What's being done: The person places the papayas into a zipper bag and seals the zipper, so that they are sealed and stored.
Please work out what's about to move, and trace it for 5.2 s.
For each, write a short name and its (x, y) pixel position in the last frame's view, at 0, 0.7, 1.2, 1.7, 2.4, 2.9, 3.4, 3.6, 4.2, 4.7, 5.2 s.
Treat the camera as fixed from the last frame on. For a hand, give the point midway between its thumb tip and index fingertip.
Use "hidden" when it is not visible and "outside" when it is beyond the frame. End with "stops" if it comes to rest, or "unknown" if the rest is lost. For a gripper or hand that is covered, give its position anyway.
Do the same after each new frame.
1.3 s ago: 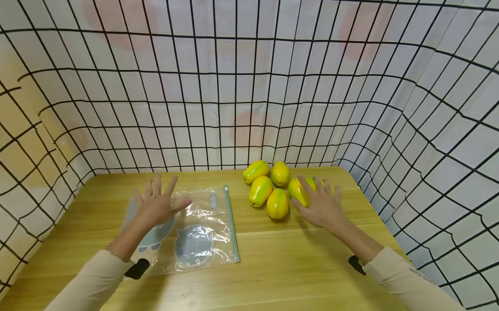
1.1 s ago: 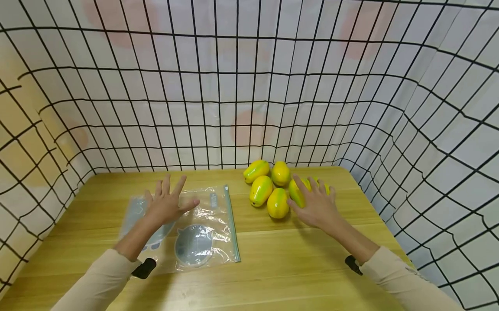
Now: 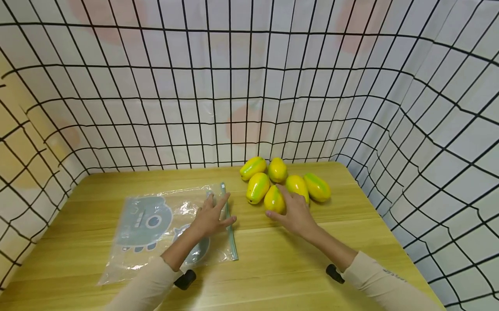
yellow-green papaya: (274, 200) (274, 200) (274, 200) (274, 201) (274, 199) (275, 200) (276, 200) (276, 200) (279, 195) (272, 185) (255, 183)
left hand: (235, 204) (236, 209) (231, 208) (224, 205) (219, 204) (223, 205) (227, 211) (226, 213) (224, 211) (221, 204) (222, 201)
right hand: (275, 198) (276, 199) (276, 198) (274, 200) (274, 201) (273, 200) (274, 199) (276, 198) (281, 193) (274, 183) (259, 179)

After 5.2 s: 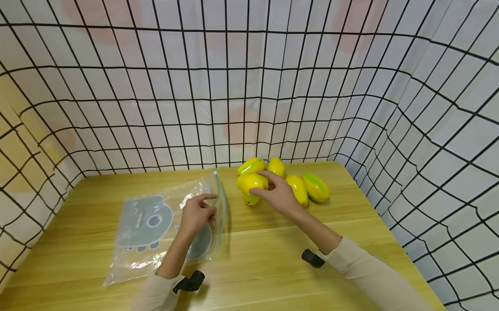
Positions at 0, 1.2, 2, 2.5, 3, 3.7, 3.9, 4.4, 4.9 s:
clear zipper bag with blue cartoon print: (170, 228) (171, 227) (173, 226) (175, 222) stops
yellow-green papaya: (253, 184) (228, 192) (232, 196) (228, 198) (225, 199) (216, 201) (215, 201) (210, 199) (206, 197)
right hand: (257, 180) (238, 185) (240, 189) (234, 193) (231, 195) (229, 201) (231, 202) (229, 204) (229, 206)

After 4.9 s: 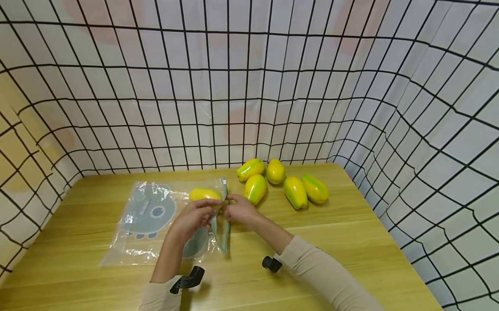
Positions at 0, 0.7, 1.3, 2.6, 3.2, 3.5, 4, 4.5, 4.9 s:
yellow-green papaya: (255, 189) (255, 189) (255, 189) (253, 191) (254, 190) (254, 190) (252, 191) (244, 195) (237, 202)
right hand: (228, 207) (234, 192) (253, 174) (259, 176) (259, 177) (260, 177) (258, 178) (249, 183) (241, 190)

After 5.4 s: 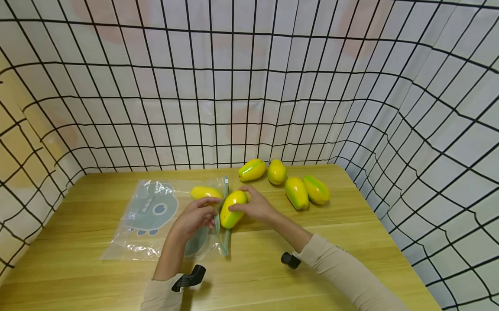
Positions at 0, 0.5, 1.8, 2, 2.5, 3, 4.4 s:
yellow-green papaya: (233, 209) (230, 215) (219, 220) (217, 220) (213, 222) (207, 222) (207, 222)
right hand: (237, 198) (237, 203) (234, 212) (232, 213) (229, 216) (228, 218) (255, 191)

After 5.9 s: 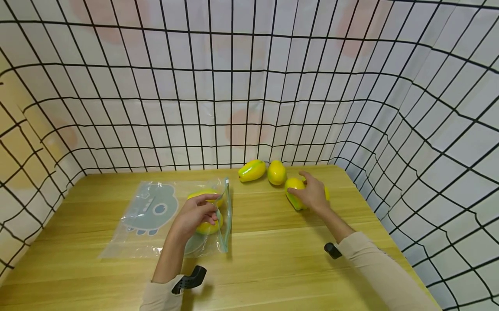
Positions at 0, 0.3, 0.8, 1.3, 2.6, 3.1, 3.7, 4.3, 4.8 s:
yellow-green papaya: (296, 194) (295, 193) (294, 195) (291, 196) (279, 194) (269, 194) (260, 194) (244, 197) (238, 201)
right hand: (298, 180) (295, 181) (292, 185) (290, 186) (277, 183) (268, 185) (262, 187) (252, 193) (246, 197)

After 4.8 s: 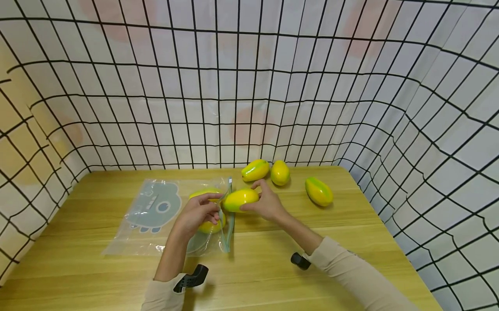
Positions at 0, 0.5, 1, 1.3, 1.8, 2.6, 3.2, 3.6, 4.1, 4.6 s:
yellow-green papaya: (241, 200) (238, 203) (235, 205) (233, 206) (231, 205) (227, 203) (221, 202) (217, 201) (214, 199) (213, 199)
right hand: (249, 197) (246, 200) (245, 204) (244, 204) (242, 203) (237, 201) (234, 199) (232, 199) (230, 199) (243, 193)

